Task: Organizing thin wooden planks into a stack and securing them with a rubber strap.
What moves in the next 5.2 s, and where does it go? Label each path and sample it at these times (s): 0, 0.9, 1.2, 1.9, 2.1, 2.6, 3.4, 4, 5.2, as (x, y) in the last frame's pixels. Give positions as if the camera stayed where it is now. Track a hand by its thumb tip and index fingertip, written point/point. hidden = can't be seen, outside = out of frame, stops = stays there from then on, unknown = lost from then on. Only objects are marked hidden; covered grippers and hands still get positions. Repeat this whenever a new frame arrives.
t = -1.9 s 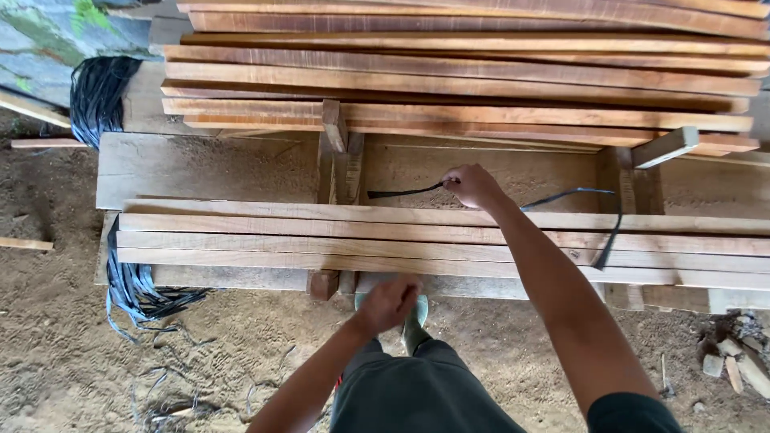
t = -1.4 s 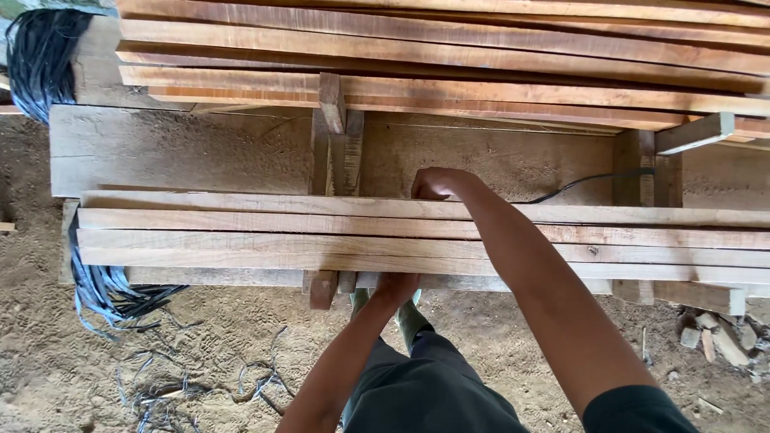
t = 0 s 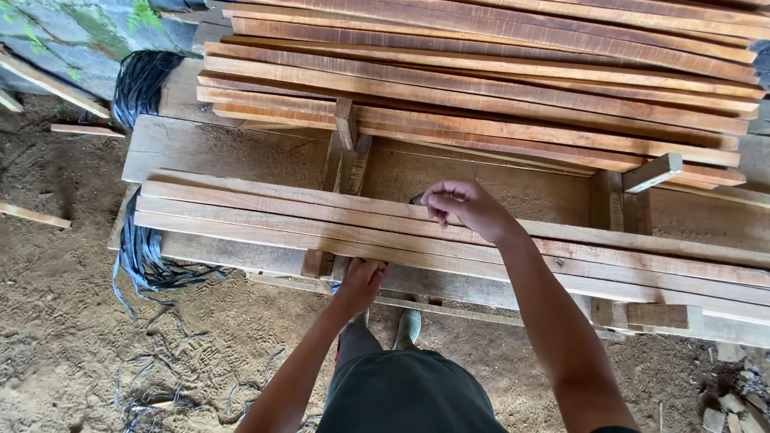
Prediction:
black strap: (416, 200) (378, 223) (338, 230) (368, 179) (368, 197) (375, 198) (371, 195) (368, 195) (372, 206)
left hand: (382, 276)/(385, 277) (332, 233)/(348, 233) (319, 220)/(342, 207) (350, 232)/(365, 224) (363, 211)/(377, 198) (372, 196)/(383, 184) (374, 190)/(370, 187) (377, 193)/(374, 189) (375, 192)/(376, 203)
right hand: (431, 200)/(425, 201) (381, 189)/(378, 182) (380, 189)/(380, 183) (375, 156)/(374, 157) (372, 184)/(375, 193) (381, 178)/(374, 180) (381, 182)/(381, 171) (371, 186)/(371, 187) (385, 200)/(380, 193)

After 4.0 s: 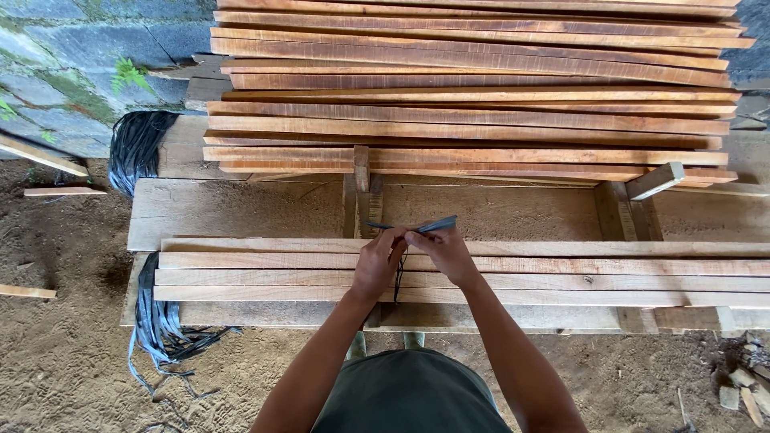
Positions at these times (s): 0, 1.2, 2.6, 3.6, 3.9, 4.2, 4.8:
left hand: (409, 240)/(404, 236) (405, 238)/(407, 249) (402, 232)/(412, 227) (396, 225)/(400, 229) (402, 231)/(402, 236) stops
right hand: (404, 236)/(404, 236) (417, 245)/(412, 239) (416, 230)/(418, 222) (413, 224)/(413, 222) (413, 223)/(415, 224) (417, 210)/(417, 214) (407, 222)/(409, 221)

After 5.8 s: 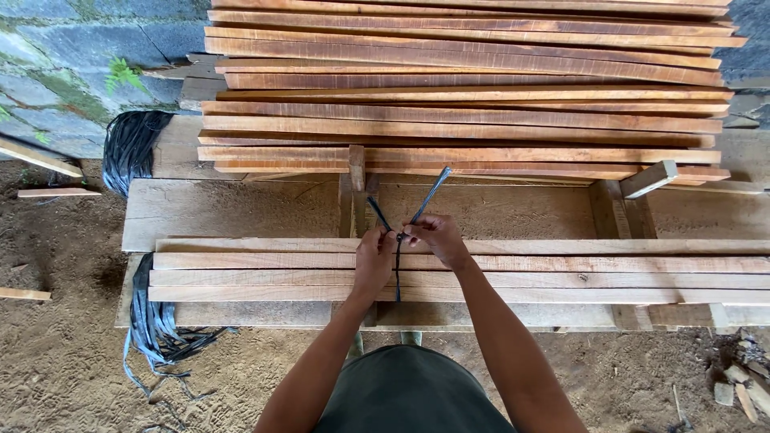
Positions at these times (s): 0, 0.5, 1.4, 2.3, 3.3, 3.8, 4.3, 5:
left hand: (389, 231)/(391, 233) (385, 232)/(396, 240) (387, 243)/(396, 253) (392, 241)/(400, 247) (385, 249)/(386, 261) (381, 249)/(381, 264) (392, 249)/(397, 261) (394, 252)/(400, 263)
right hand: (403, 229)/(405, 228) (401, 218)/(407, 225) (402, 222)/(406, 226) (422, 200)/(410, 209) (405, 195)/(416, 201) (388, 204)/(394, 215) (400, 201)/(402, 214) (391, 229)/(403, 235)

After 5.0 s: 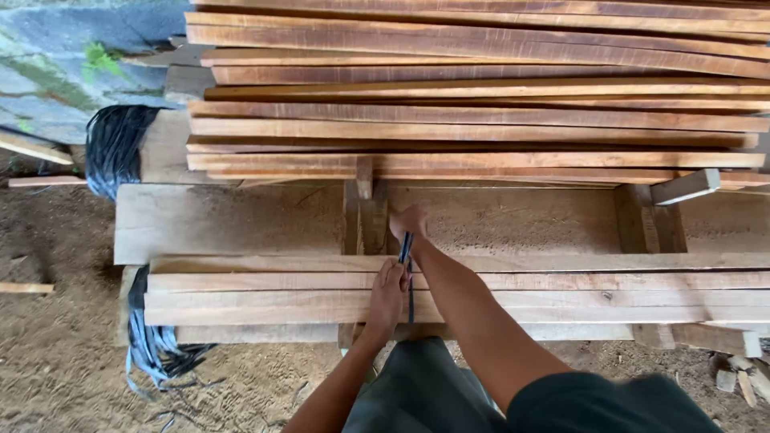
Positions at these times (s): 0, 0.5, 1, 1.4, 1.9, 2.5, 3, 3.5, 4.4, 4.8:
black strap: (407, 259) (407, 271) (399, 265) (401, 264) (401, 274) (404, 270) (403, 275) (407, 283) (407, 270) (403, 272)
left hand: (400, 261)/(407, 274) (388, 261)/(385, 270) (386, 267)/(386, 278) (383, 261)/(385, 272) (387, 274)/(387, 287) (387, 263)/(388, 275) (396, 270)/(396, 282) (387, 269)/(389, 280) (401, 254)/(398, 272) (384, 231)/(382, 240)
right hand: (397, 226)/(409, 232) (392, 203)/(405, 212) (398, 201)/(397, 213) (396, 206)/(413, 209) (397, 208)/(398, 222) (396, 209)/(398, 220) (395, 208)/(402, 221) (395, 211)/(398, 227) (427, 219)/(430, 223) (430, 255)/(426, 271)

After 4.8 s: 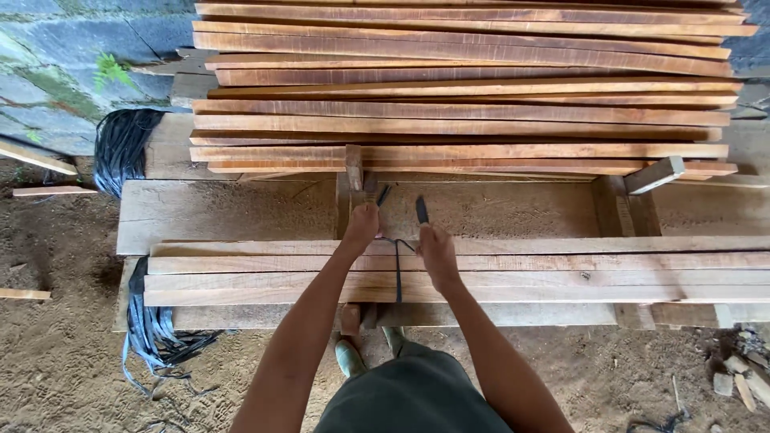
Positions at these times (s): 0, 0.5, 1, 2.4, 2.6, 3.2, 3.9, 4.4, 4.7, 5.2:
left hand: (379, 214)/(377, 222) (375, 203)/(378, 212) (385, 234)/(378, 244) (405, 235)/(398, 234) (401, 242)/(398, 240) (404, 240)/(402, 239) (396, 243)/(393, 238) (392, 244)/(382, 240) stops
right hand: (422, 229)/(418, 243) (400, 258)/(393, 243) (401, 257)/(394, 245) (408, 222)/(405, 216) (396, 215)/(392, 219) (410, 239)/(414, 217) (400, 246)/(397, 238) (402, 250)/(398, 239) (399, 245)/(399, 242) (399, 244)/(395, 246)

